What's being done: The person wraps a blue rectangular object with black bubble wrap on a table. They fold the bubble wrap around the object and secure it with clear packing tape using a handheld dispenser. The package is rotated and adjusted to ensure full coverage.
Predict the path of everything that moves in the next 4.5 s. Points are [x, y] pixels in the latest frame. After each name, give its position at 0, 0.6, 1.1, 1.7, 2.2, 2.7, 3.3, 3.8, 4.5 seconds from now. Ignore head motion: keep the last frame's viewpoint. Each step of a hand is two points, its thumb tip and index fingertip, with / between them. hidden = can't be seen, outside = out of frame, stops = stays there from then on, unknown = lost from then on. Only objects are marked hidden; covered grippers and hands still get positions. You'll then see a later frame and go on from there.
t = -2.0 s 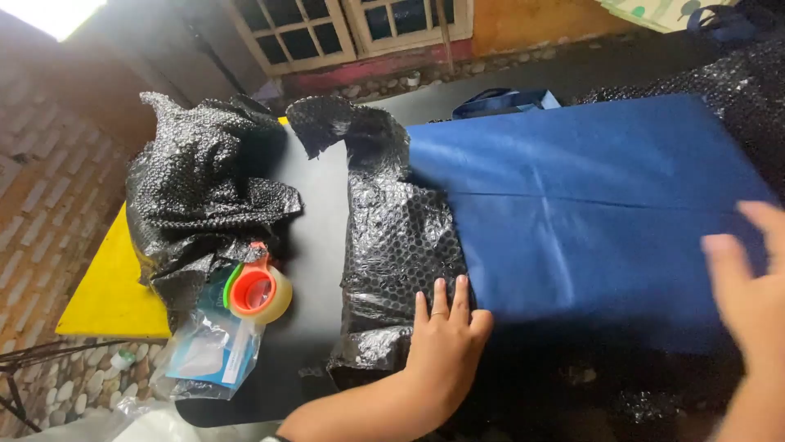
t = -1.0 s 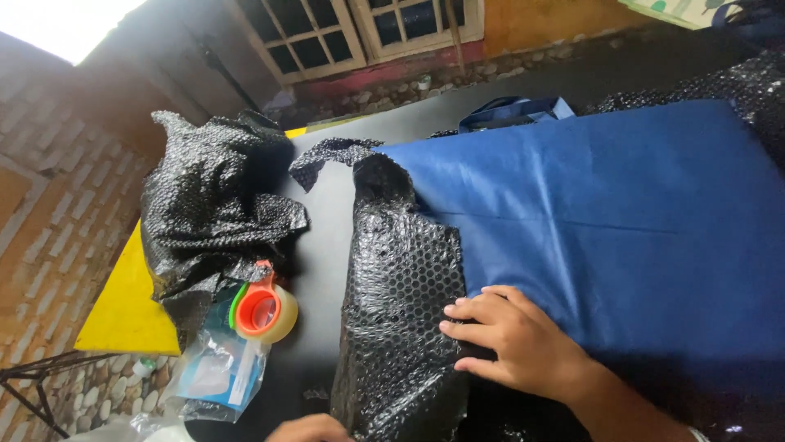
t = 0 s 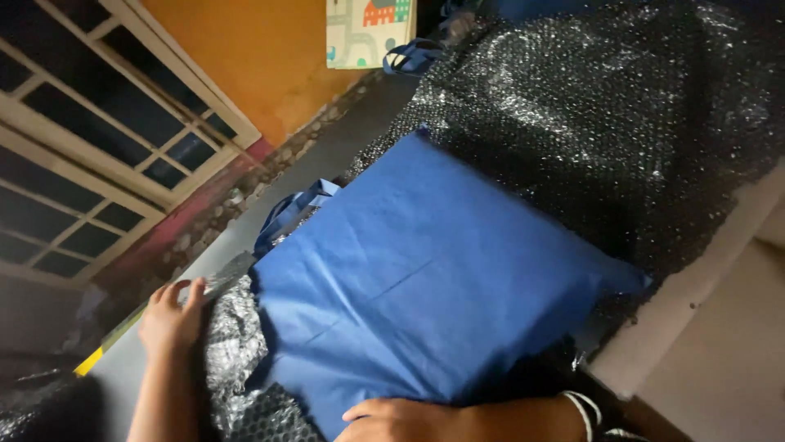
black bubble wrap sheet: [564, 135] [577, 144] [470, 209] [402, 323] [390, 365] [398, 344] [390, 332] [377, 329] [330, 312]
left hand: [204, 283]/[195, 286] [287, 433]/[232, 371] [297, 415]/[239, 364] [211, 429]/[194, 377] outside/[210, 394] [268, 415]/[257, 411] [266, 417]/[261, 420] [277, 424]/[262, 425] [277, 423]/[265, 427]
right hand: outside [745, 123]/[751, 147] [500, 383]/[479, 381] [538, 429]/outside outside outside outside/[541, 439] [392, 156]/[388, 138] [368, 161]/[381, 154]

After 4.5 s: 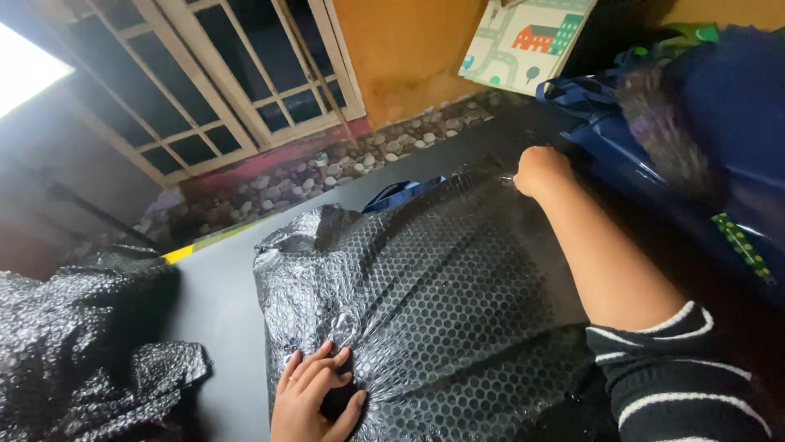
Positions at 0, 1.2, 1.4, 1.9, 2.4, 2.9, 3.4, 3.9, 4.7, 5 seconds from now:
black bubble wrap sheet: [435, 307] [431, 308] [430, 308] [431, 302] [428, 307] [433, 308] [486, 327] [506, 332] [521, 354] [533, 371]
left hand: [363, 392]/[348, 390] [361, 392]/[348, 389] [360, 393]/[346, 389] [360, 392]/[346, 390] [358, 392]/[346, 389] [358, 394]/[346, 391] [358, 389]/[347, 385] [352, 388]/[344, 386] [353, 390]/[353, 381] [255, 371]/[282, 344]
right hand: [516, 177]/[530, 174] [527, 168]/[521, 172] [526, 149]/[526, 148] [524, 133]/[519, 146] [510, 161]/[512, 162] [551, 127]/[545, 130] unknown

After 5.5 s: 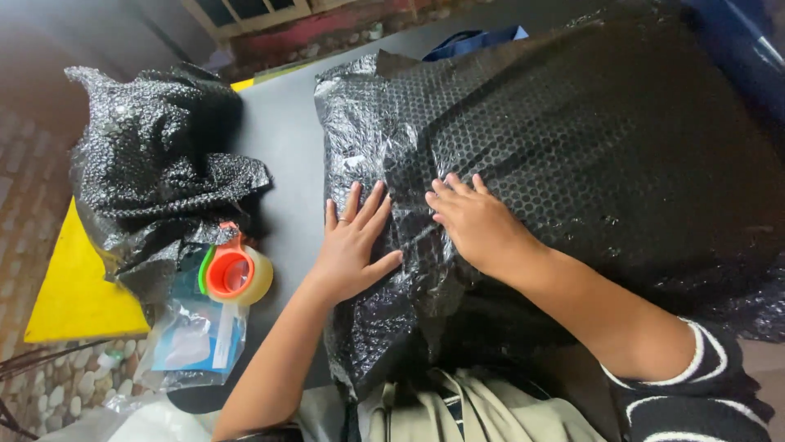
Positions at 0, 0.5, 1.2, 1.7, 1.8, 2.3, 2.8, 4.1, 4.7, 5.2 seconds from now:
black bubble wrap sheet: [540, 178] [537, 184] [539, 172] [526, 141] [522, 128] [515, 120] [506, 119] stops
orange tape dispenser with tape roll: [234, 271] [234, 271] [234, 271] [234, 271] [234, 271] [234, 271] [230, 271] [464, 278] [473, 274] [473, 275]
left hand: [404, 254]/[391, 197] [372, 253]/[403, 210] [409, 233]/[404, 194] [395, 169]/[391, 133] [391, 153]/[387, 118] [302, 192]/[267, 159] [261, 282]/[184, 263] [464, 324]/[457, 281] [469, 325]/[460, 302] [467, 320]/[451, 306]
right hand: [433, 218]/[428, 199] [414, 225]/[414, 213] [454, 315]/[456, 281] [465, 238]/[455, 216] [459, 216]/[446, 196] [457, 218]/[446, 190] [503, 187]/[513, 163] [483, 249]/[489, 238] [502, 244]/[506, 246] [496, 273]/[509, 265]

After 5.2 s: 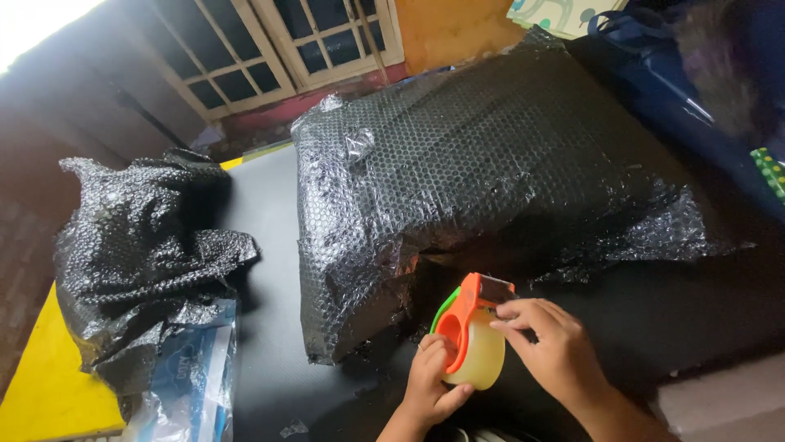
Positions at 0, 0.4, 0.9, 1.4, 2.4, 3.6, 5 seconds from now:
black bubble wrap sheet: [485, 184] [485, 184] [485, 184] [485, 184] [485, 184] [468, 169] [474, 172]
orange tape dispenser with tape roll: [471, 335] [475, 344] [479, 355] [475, 355] [222, 360] [221, 371] [221, 371]
strip of clear tape: hidden [529, 364] [526, 289] [507, 280] [433, 115] [349, 115] [366, 123]
left hand: [471, 384]/[453, 369] [473, 402]/[447, 374] [470, 413]/[440, 387] [457, 396]/[450, 380] [264, 369]/[232, 367] [345, 185]/[340, 156] [368, 210]/[370, 194]
right hand: [493, 331]/[505, 322] [549, 362]/[582, 368] [520, 269]/[538, 271] [501, 297]/[524, 306] [444, 195]/[449, 106] [375, 166]/[363, 110] [376, 118]/[384, 115]

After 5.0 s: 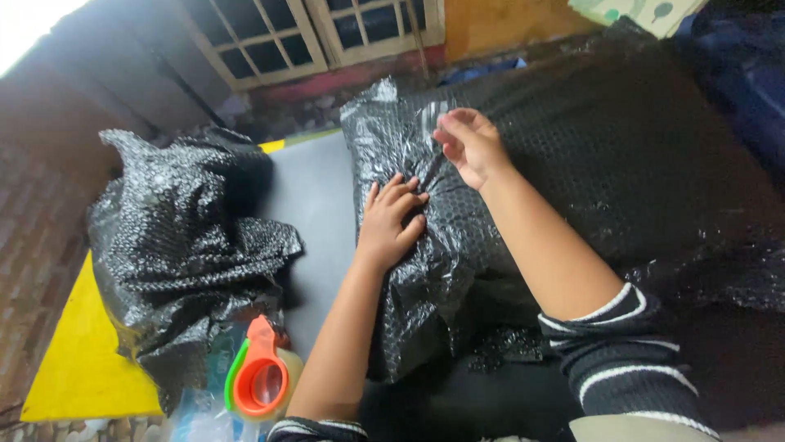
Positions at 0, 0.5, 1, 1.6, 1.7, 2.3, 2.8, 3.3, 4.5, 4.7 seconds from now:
black bubble wrap sheet: [552, 190] [544, 193] [548, 197] [542, 195] [540, 192] [547, 194] [556, 193] [561, 195] [575, 206] [575, 206]
orange tape dispenser with tape roll: [264, 376] [264, 376] [264, 376] [264, 376] [264, 376] [264, 376] [264, 376] [264, 376] [271, 390] [365, 421]
strip of clear tape: [430, 123] [392, 141] [406, 152] [405, 148] [407, 146] hidden hidden hidden hidden hidden
left hand: [425, 219]/[428, 200] [425, 217]/[428, 200] [428, 218]/[429, 202] [425, 221]/[425, 206] [425, 221]/[424, 205] [423, 221]/[422, 200] [422, 220]/[422, 199] [422, 222]/[425, 204] [308, 391]/[233, 386] outside/[327, 396]
right hand: [443, 118]/[451, 116] [401, 135]/[413, 131] [410, 158]/[418, 151] [395, 168]/[394, 153] [388, 173]/[394, 162] [370, 193]/[382, 162] [375, 192]/[393, 151] [401, 219]/[428, 173] [497, 393]/[484, 345] [499, 389]/[487, 351]

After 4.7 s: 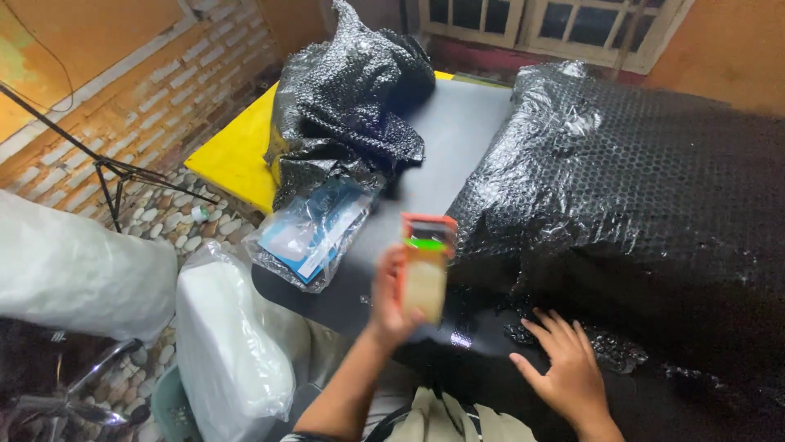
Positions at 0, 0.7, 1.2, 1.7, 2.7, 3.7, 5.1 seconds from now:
orange tape dispenser with tape roll: [423, 273] [550, 335] [561, 334] [565, 338] [573, 359] [574, 365] [565, 369]
strip of clear tape: hidden hidden hidden hidden [684, 382] [615, 338] outside
left hand: [420, 312]/[401, 248] [537, 375]/[528, 320] [538, 370]/[533, 352] [550, 377]/[528, 359] [548, 395]/[538, 373] [544, 391]/[539, 377] [534, 405]/[553, 374]
right hand: [516, 358]/[525, 324] [582, 318]/[600, 297] [601, 319]/[613, 324] [609, 337]/[620, 341] [705, 373]/[732, 400] [623, 341]/[645, 365] outside

